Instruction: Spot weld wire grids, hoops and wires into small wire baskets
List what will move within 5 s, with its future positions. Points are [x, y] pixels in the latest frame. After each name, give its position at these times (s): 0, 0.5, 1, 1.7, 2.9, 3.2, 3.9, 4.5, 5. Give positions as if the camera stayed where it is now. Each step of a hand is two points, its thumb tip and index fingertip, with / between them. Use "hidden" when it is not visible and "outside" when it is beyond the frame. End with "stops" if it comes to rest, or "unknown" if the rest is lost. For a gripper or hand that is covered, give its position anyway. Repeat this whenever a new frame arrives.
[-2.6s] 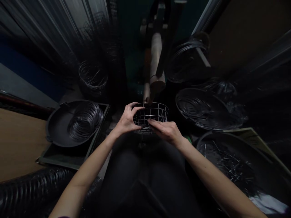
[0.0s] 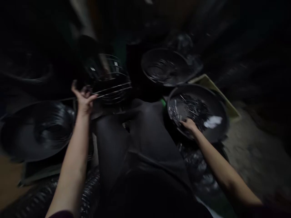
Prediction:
small wire basket: [108, 79] [109, 100] [112, 99] [111, 91] [104, 77] [104, 76] [103, 97] [114, 100] [111, 93]
short wire piece: [181, 121] [153, 99] [112, 97] [109, 87] hidden hidden hidden hidden hidden
short wire piece: hidden hidden hidden hidden hidden hidden [178, 108] [116, 98] [111, 89]
left hand: [97, 96]/[76, 78] [107, 113]/[93, 92] [110, 110]/[104, 92] [109, 101]/[102, 84] [104, 91]/[83, 61] [102, 104]/[83, 77] [101, 109]/[71, 88] [111, 111]/[105, 93] [108, 104]/[101, 86]
right hand: [178, 120]/[181, 121] [153, 106]/[153, 103] [117, 106]/[111, 100] [119, 96]/[109, 92] [153, 84]/[153, 82] [184, 117]/[185, 117] [175, 109]/[175, 108] [121, 107]/[115, 104] [116, 98]/[111, 96]

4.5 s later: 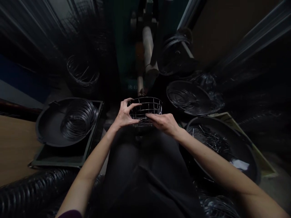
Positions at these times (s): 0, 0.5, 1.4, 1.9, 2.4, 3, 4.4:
small wire basket: [145, 111] [145, 106] [142, 101] [140, 96] [138, 91] [143, 113] [144, 107]
short wire piece: [148, 111] [146, 102] hidden hidden hidden hidden hidden
short wire piece: hidden hidden hidden hidden [199, 156] [151, 118] [145, 101]
left hand: [140, 120]/[140, 105] [139, 114]/[139, 99] [139, 102]/[136, 88] unknown
right hand: [150, 119]/[145, 115] [149, 111]/[144, 108] [151, 98]/[151, 98] [194, 122]/[193, 120] [201, 160]/[204, 161] [154, 122]/[151, 121] [148, 109]/[143, 105]

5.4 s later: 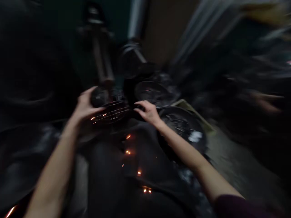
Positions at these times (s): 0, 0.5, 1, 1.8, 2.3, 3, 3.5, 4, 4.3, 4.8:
small wire basket: hidden hidden [106, 106] [117, 122] [115, 116] [112, 115] [110, 110] [108, 108] [108, 109] [107, 123]
short wire piece: hidden hidden [176, 131] [118, 122] [115, 113] [114, 109] hidden hidden hidden hidden
short wire piece: hidden hidden hidden hidden hidden hidden hidden hidden [174, 147] [161, 129]
right hand: [136, 109]/[134, 106] [171, 143]/[173, 142] [172, 131]/[173, 133] [118, 130]/[117, 125] [119, 121]/[114, 118] [119, 113]/[118, 112] [116, 103]/[117, 102] [168, 144]/[170, 144] [173, 148]/[174, 149] [162, 135]/[161, 132]

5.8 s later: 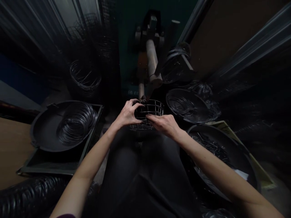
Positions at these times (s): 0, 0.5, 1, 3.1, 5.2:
small wire basket: [148, 114] [144, 112] [143, 107] hidden hidden
round wire grid: hidden hidden hidden outside [143, 144]
left hand: [141, 121]/[143, 107] [141, 116]/[142, 103] [141, 108]/[140, 94] outside [122, 137]/[128, 131]
right hand: [151, 120]/[146, 116] [150, 115]/[146, 111] [153, 105]/[152, 104] unknown

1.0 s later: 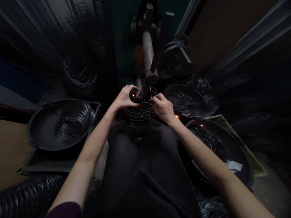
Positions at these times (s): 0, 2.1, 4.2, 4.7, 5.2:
round wire grid: hidden outside [141, 148] [145, 141] [145, 142]
left hand: [139, 105]/[138, 91] outside [120, 135]/[127, 128] [126, 134]/[124, 127] [129, 139]/[125, 131]

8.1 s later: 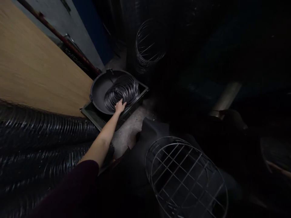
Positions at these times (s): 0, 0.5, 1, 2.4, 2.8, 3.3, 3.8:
round wire grid: [187, 179] [187, 179] [187, 179] [181, 169] [183, 172] [179, 177] [184, 176]
wire hoop: [186, 177] [186, 177] [186, 177] [179, 169] [181, 173] [177, 177] [181, 176]
wire hoop: hidden hidden [107, 97] [180, 169] [181, 173] [178, 177] [183, 176]
wire hoop: hidden hidden outside [180, 170] [180, 174] [177, 179] [182, 177]
left hand: [124, 102]/[122, 99] [124, 101]/[121, 99] [121, 114]/[124, 110] [175, 142]/[178, 137] [171, 140]/[176, 137] [171, 133]/[174, 128] [181, 152]/[186, 141]

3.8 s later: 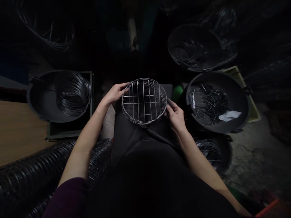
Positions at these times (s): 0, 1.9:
wire hoop: [145, 102] [142, 95]
wire hoop: [145, 102] [142, 96]
left hand: [131, 89]/[133, 83] [135, 86]/[134, 62]

